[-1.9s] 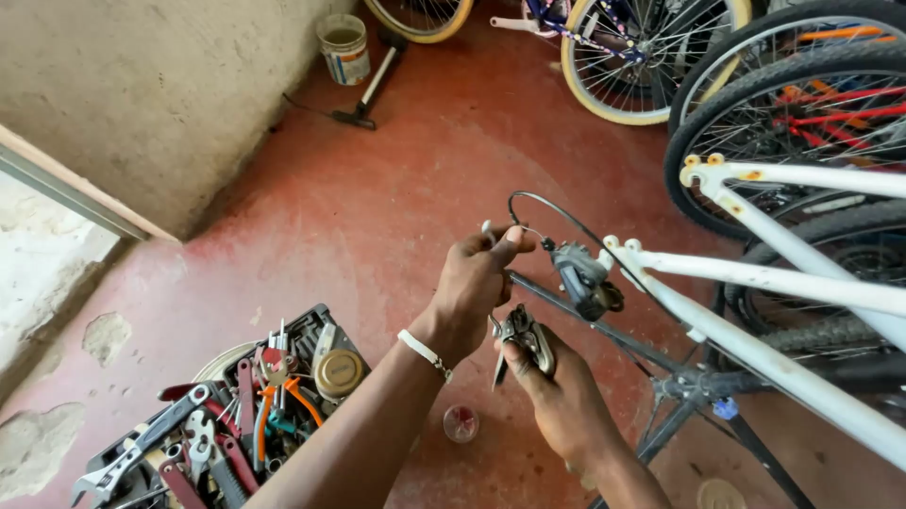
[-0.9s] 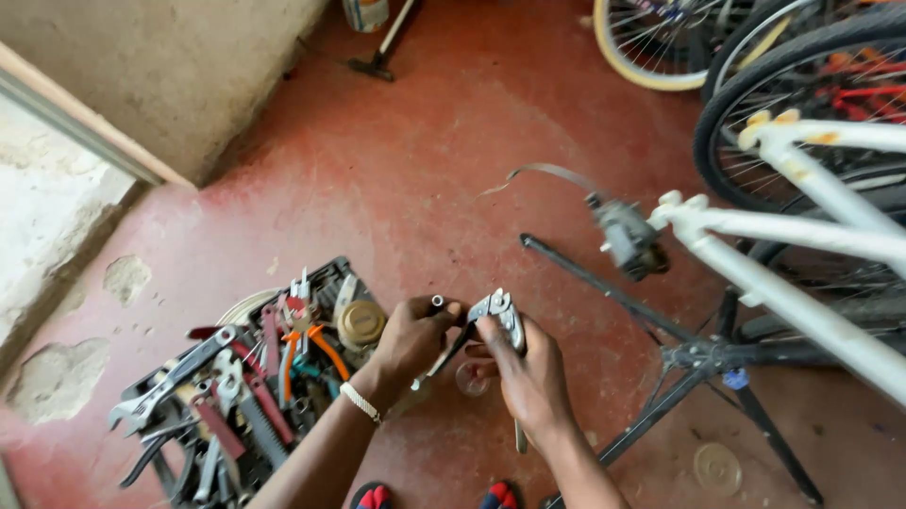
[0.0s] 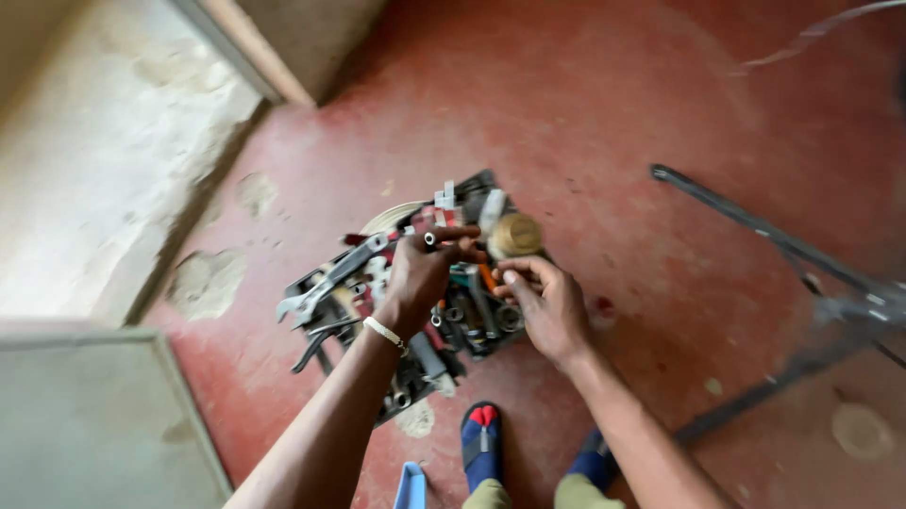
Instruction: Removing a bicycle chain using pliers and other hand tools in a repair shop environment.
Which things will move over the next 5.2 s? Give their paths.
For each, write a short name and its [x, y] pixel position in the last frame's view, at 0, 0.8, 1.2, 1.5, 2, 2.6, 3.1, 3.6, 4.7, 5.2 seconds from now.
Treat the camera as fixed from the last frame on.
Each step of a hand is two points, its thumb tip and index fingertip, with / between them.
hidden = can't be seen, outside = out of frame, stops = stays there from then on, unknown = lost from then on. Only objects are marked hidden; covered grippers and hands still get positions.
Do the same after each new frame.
silver cable cutter pliers: [472, 261] [434, 264] stops
small silver socket wrench: [428, 245] outside outside outside outside hidden hidden hidden hidden hidden
gear cable with black housing: [835, 20] [859, 36] [800, 91] [833, 55] outside outside outside outside hidden hidden
left hand: [475, 246]/[482, 231] outside outside outside outside unknown
right hand: [509, 274]/[500, 262] outside outside outside outside unknown

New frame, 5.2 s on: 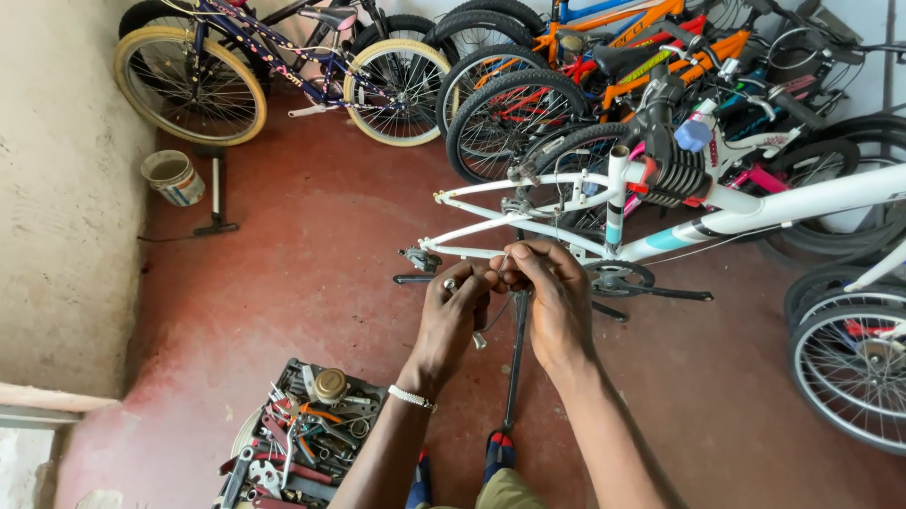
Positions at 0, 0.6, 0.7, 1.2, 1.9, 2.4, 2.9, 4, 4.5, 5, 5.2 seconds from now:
small silver socket wrench: [462, 308] [453, 309] [449, 308] [463, 303] [489, 242] [487, 235] [466, 237] [479, 253] [461, 249] [467, 250] [474, 255]
gear cable with black housing: [500, 294] [479, 283] [481, 286] [504, 296] [525, 254] [524, 247] [504, 248] [517, 260] [505, 257] [507, 260] [511, 267]
left hand: [494, 275]/[505, 290] [468, 266]/[480, 282] [466, 267]/[475, 284] [488, 270]/[499, 279] [524, 251]/[527, 258] [522, 239]/[521, 249] [512, 237]/[513, 244] [527, 243]/[520, 260] [514, 239]/[505, 256] [519, 244]/[509, 260] [525, 250]/[514, 267]
right hand: [515, 247]/[507, 248] [498, 242]/[491, 242] [492, 240]/[486, 242] [512, 240]/[506, 239] [530, 257]/[531, 261] [525, 258]/[518, 262] [509, 248]/[497, 259] [527, 284]/[510, 279] [515, 266]/[494, 285] [516, 273]/[497, 283] [514, 281]/[497, 287]

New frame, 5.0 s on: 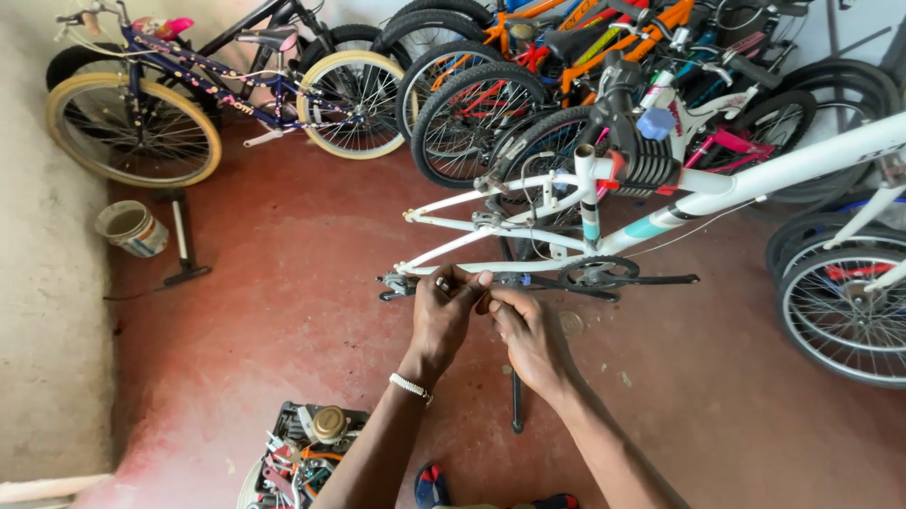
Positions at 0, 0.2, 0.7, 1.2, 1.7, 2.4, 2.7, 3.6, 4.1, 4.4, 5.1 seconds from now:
small silver socket wrench: [443, 286] [451, 289] [451, 287] [467, 322] [492, 344] [499, 354] [504, 343] [513, 326] [502, 322] [499, 276] [504, 282]
gear cable with black housing: [487, 291] [492, 297] [485, 284] [504, 330] [481, 346] [500, 334] [502, 336] [513, 331] [506, 320] [533, 273] [542, 273]
left hand: [497, 271]/[489, 288] [504, 277]/[495, 295] [476, 255]/[499, 259] [494, 283]/[509, 301] [487, 280]/[499, 284] [519, 295]/[526, 305] [517, 292]/[530, 294] [522, 276]/[531, 274] [527, 278]/[532, 282] [532, 274]/[530, 275] [540, 269]/[541, 277]
right hand: [498, 305]/[479, 318] [497, 312]/[481, 321] [515, 293]/[496, 288] [529, 270]/[523, 302] [548, 271]/[528, 293] [525, 263]/[520, 284] [521, 257]/[517, 278] [544, 252]/[537, 260] [540, 270]/[536, 267] [544, 270]/[536, 277] [552, 267]/[548, 270]

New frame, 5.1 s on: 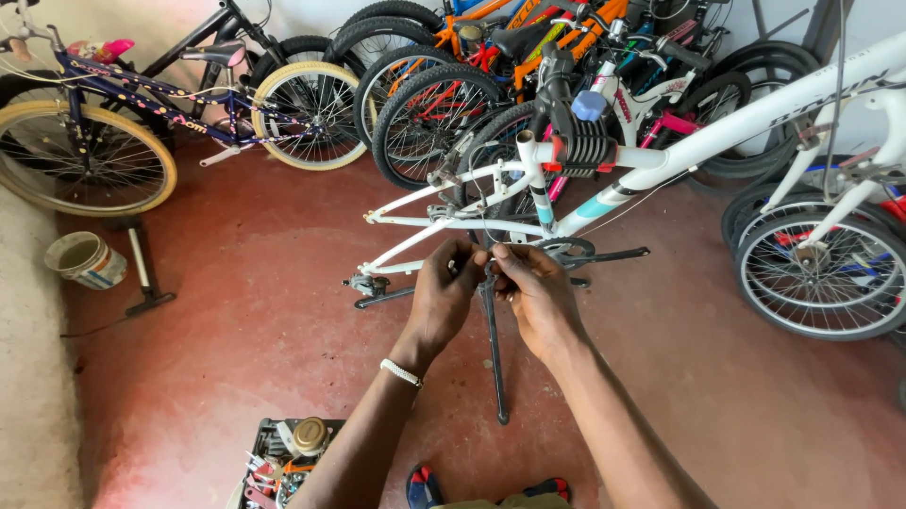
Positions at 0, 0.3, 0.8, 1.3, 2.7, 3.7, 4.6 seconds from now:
small silver socket wrench: [453, 267] [454, 265] [452, 276] [452, 319] [405, 402] hidden hidden
gear cable with black housing: [488, 256] [491, 257] [475, 281] [468, 329] [424, 392] hidden [429, 414]
orange-handled pliers: [289, 468] [289, 468] [289, 468] [289, 468] [289, 468] [290, 473] [310, 460]
left hand: [485, 251]/[489, 260] [481, 252]/[491, 257] [471, 258]/[474, 268] [450, 274]/[459, 278] [410, 376]/[413, 366] [325, 489]/[305, 479] [286, 491]/[298, 477]
right hand: [496, 249]/[495, 252] [506, 245]/[501, 247] [493, 286]/[493, 263] [534, 320]/[533, 315] [433, 402]/[422, 393] [307, 472]/[305, 452] [312, 463]/[316, 449]

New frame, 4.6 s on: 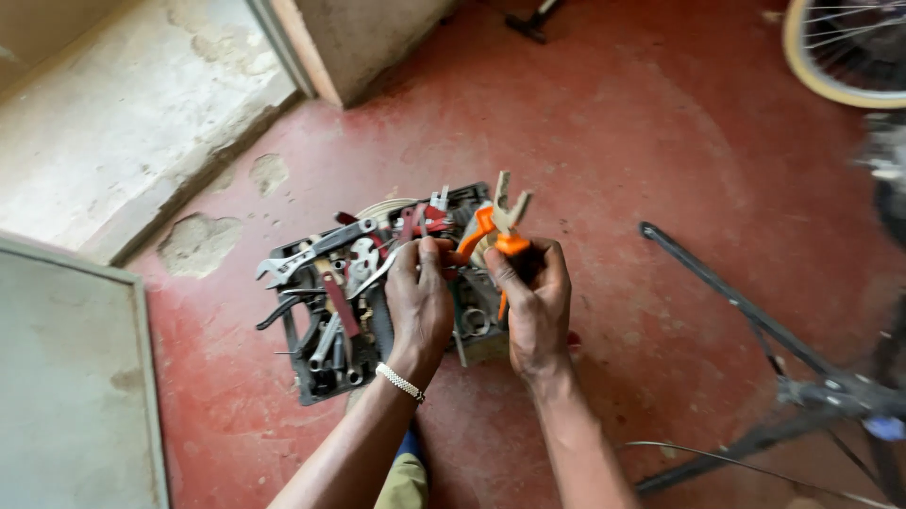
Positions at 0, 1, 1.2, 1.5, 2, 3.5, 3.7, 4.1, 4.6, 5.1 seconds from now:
gear cable with black housing: [708, 454] outside outside outside hidden hidden hidden hidden hidden hidden
orange-handled pliers: [495, 238] outside outside hidden hidden hidden hidden hidden hidden hidden
left hand: [426, 234]/[450, 242] outside outside outside unknown
right hand: [486, 248]/[507, 242] outside outside outside unknown

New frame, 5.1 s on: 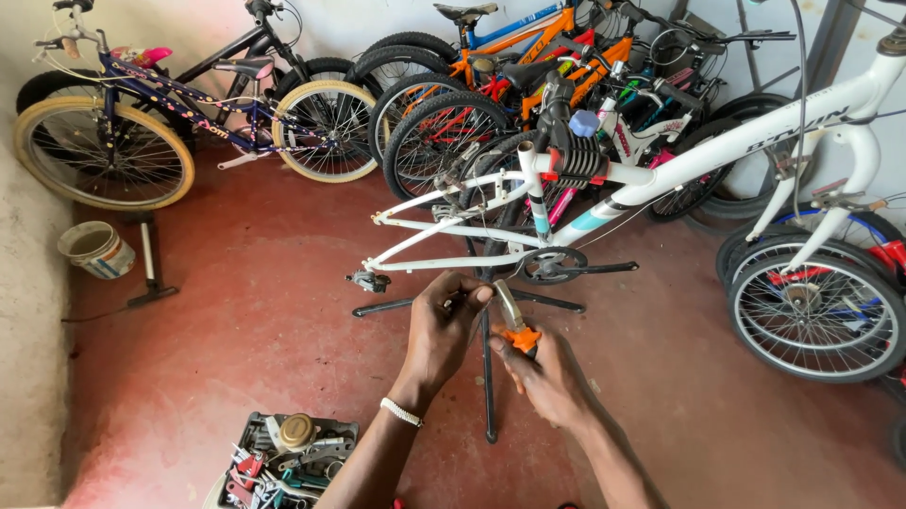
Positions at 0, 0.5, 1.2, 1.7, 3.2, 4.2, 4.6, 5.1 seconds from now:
small silver socket wrench: [449, 304] [446, 299] [450, 322] [447, 327] [453, 320] [452, 317] [451, 288] [447, 298]
gear cable with black housing: [487, 296] [472, 319] [470, 318] [468, 336] [470, 330] [469, 331] [470, 325] [493, 280]
orange-handled pliers: [522, 336] [522, 327] [528, 319] [523, 321] [526, 318] [521, 317] [520, 319] [546, 311]
left hand: [491, 289]/[487, 298] [486, 280]/[482, 302] [492, 269]/[494, 283] [486, 281]/[488, 289] [485, 277]/[493, 286] [475, 272]/[490, 278] [482, 276]/[492, 285] [488, 281]/[493, 283]
right hand: [493, 339]/[487, 339] [496, 329]/[516, 300] [504, 322]/[524, 294] [497, 322]/[523, 293] [497, 316]/[517, 298] [496, 319]/[512, 309] [493, 318]/[513, 303] [519, 295]/[524, 284]

